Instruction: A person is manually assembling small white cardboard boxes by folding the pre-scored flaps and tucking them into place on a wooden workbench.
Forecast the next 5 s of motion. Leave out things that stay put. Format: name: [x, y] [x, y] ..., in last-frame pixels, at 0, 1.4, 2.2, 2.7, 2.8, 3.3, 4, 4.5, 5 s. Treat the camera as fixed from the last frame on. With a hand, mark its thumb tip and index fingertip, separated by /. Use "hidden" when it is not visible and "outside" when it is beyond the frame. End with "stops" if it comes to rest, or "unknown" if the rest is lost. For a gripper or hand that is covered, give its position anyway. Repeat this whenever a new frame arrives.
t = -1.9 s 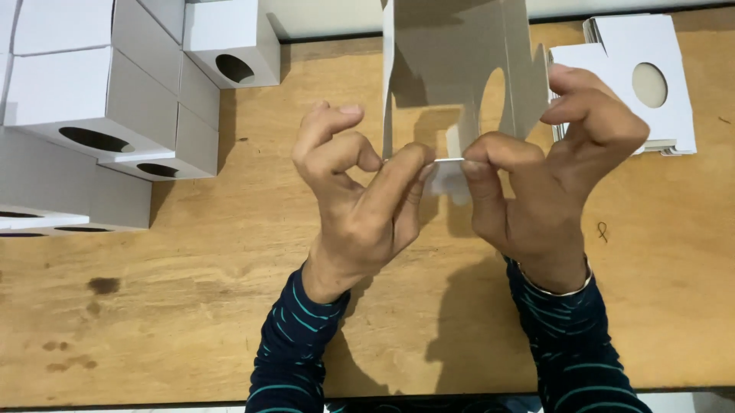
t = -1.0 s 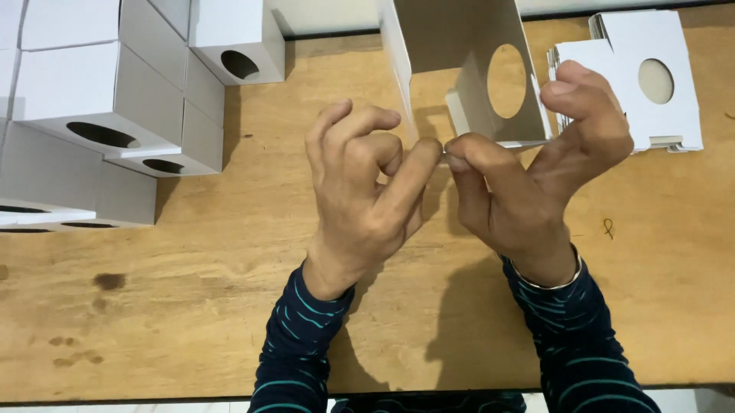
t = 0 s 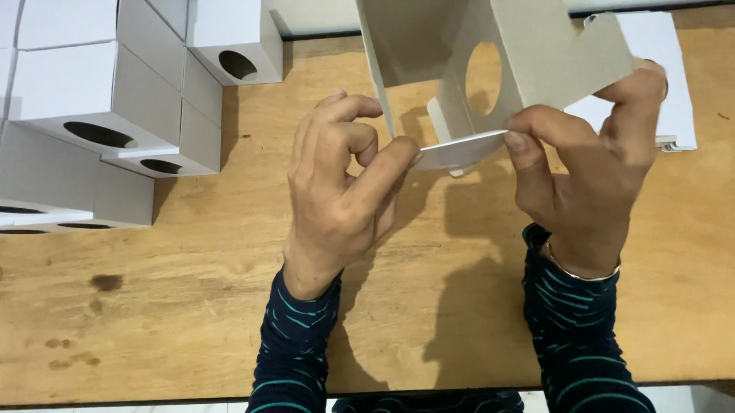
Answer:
white cardboard box with oval window: [477, 78] [542, 162] [468, 88] [467, 79] [470, 72] [464, 72] [472, 84] [471, 96] [473, 90]
left hand: [398, 144]/[408, 146] [475, 282]/[467, 146] [471, 157]/[417, 94] [476, 153]/[435, 96] [455, 144]/[430, 94] [399, 125]/[417, 125] [430, 130]/[434, 141] [405, 130]/[431, 139] [409, 131]/[433, 144]
right hand: [527, 119]/[515, 120] [649, 104]/[617, 65] [477, 150]/[486, 117] [500, 129]/[487, 120] [514, 122]/[498, 117] [500, 123]/[487, 123] [461, 126]/[462, 156] [458, 136]/[452, 149] [462, 136]/[461, 159]

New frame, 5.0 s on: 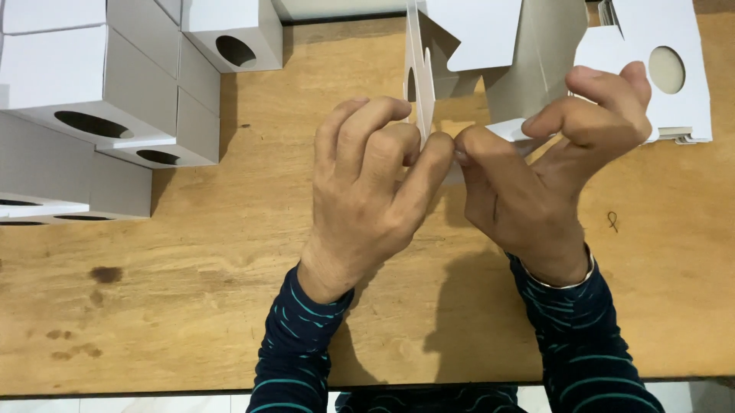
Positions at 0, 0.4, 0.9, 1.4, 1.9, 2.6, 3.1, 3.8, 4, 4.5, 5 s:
white cardboard box with oval window: [482, 80] [491, 78] [485, 79] [484, 79] [458, 79] [429, 85] [419, 85] [414, 87] [423, 82] [416, 87] [428, 90]
left hand: [413, 124]/[439, 138] [411, 120]/[444, 131] [423, 122]/[448, 134] [428, 123]/[450, 134] [424, 143]/[445, 147] [395, 133]/[443, 144] [370, 146]/[439, 150] [438, 127]/[445, 146] [399, 124]/[442, 145] [400, 116]/[433, 141] [417, 135]/[432, 159]
right hand: [469, 130]/[468, 154] [485, 123]/[476, 150] [494, 128]/[475, 141] [490, 133]/[476, 143] [486, 138]/[471, 143] [479, 141]/[463, 151] [472, 141]/[466, 145] [475, 128]/[470, 141] [467, 133]/[471, 144] [460, 128]/[464, 144] [465, 138]/[465, 159]

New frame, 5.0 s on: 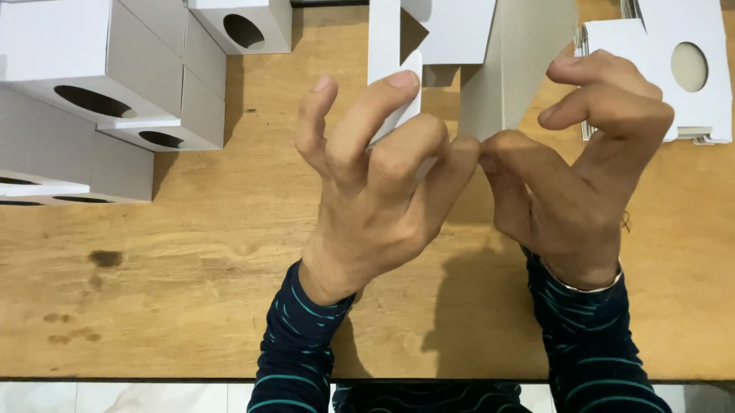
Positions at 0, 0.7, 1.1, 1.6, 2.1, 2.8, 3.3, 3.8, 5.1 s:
white cardboard box with oval window: [454, 75] [445, 75] [447, 74] [457, 77] [454, 78] [472, 75] [479, 78] [484, 76] [516, 80]
left hand: [440, 123]/[454, 149] [451, 109]/[465, 137] [403, 117]/[473, 133] [406, 119]/[462, 137] [422, 118]/[461, 142] [410, 123]/[453, 136] [407, 122]/[438, 133] [368, 117]/[426, 123] [418, 132]/[460, 146]
right hand: [491, 127]/[489, 150] [495, 130]/[492, 142] [491, 129]/[490, 136] [506, 133]/[502, 135] [500, 133]/[497, 135] [514, 131]/[510, 134] [539, 118]/[526, 123] [555, 108]/[542, 115] [518, 120]/[503, 131]

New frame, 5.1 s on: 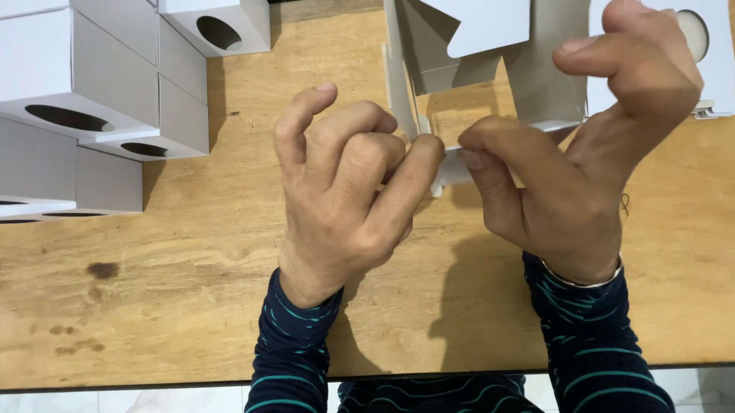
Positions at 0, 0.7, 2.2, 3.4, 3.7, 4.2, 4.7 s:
white cardboard box with oval window: [482, 75] [460, 78] [419, 74] [473, 74] [455, 77] [449, 84] [453, 89]
left hand: [383, 134]/[429, 146] [362, 121]/[411, 128] [437, 126]/[428, 129] [435, 146]/[406, 84] [488, 181]/[441, 86] [447, 152]/[366, 48] [435, 166]/[385, 58]
right hand: [486, 116]/[475, 128] [501, 107]/[485, 123] [478, 127]/[472, 130] [537, 105]/[530, 94] [508, 127]/[501, 115] [480, 175]/[535, 128] [489, 174]/[566, 108]

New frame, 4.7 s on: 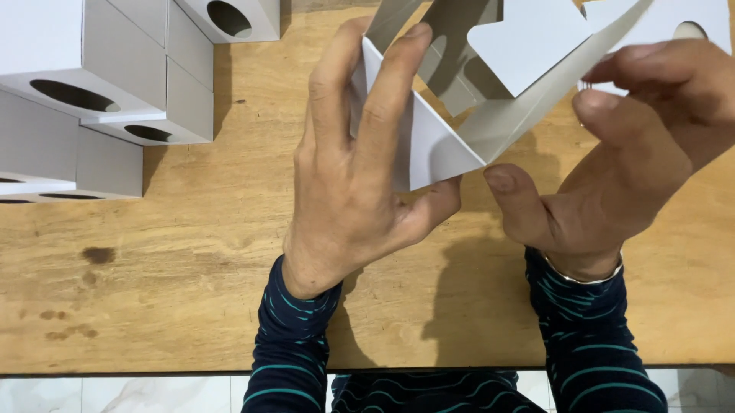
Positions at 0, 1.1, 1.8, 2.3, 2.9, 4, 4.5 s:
left hand: [451, 157]/[414, 43] [451, 140]/[373, 4] [450, 119]/[437, 114] [449, 136]/[425, 110] [442, 129]/[411, 115] [408, 94]/[429, 114] [440, 107]/[448, 119]
right hand: [510, 163]/[593, 98] [492, 112]/[577, 27] [465, 131]/[482, 120] [489, 127]/[491, 122] [486, 122]/[487, 115] [466, 110]/[474, 116] [470, 115]/[482, 128]

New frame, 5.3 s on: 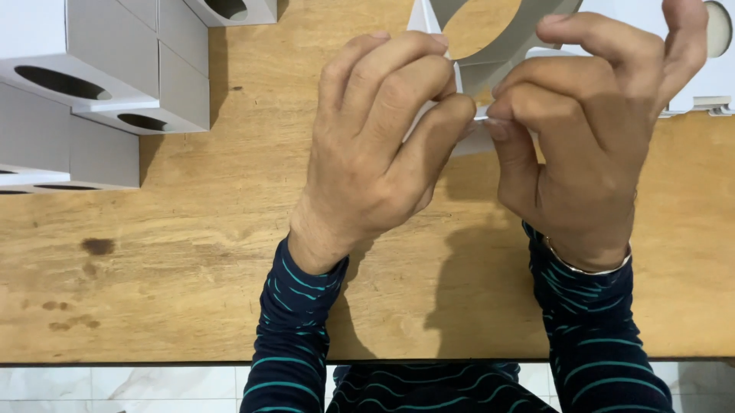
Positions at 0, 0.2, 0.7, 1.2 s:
left hand: [453, 100]/[460, 112] [460, 104]/[467, 113] [465, 101]/[471, 114] [471, 110]/[476, 118]
right hand: [504, 103]/[503, 113] [495, 114]/[501, 120] [495, 120]/[502, 118] [508, 127]/[514, 123]

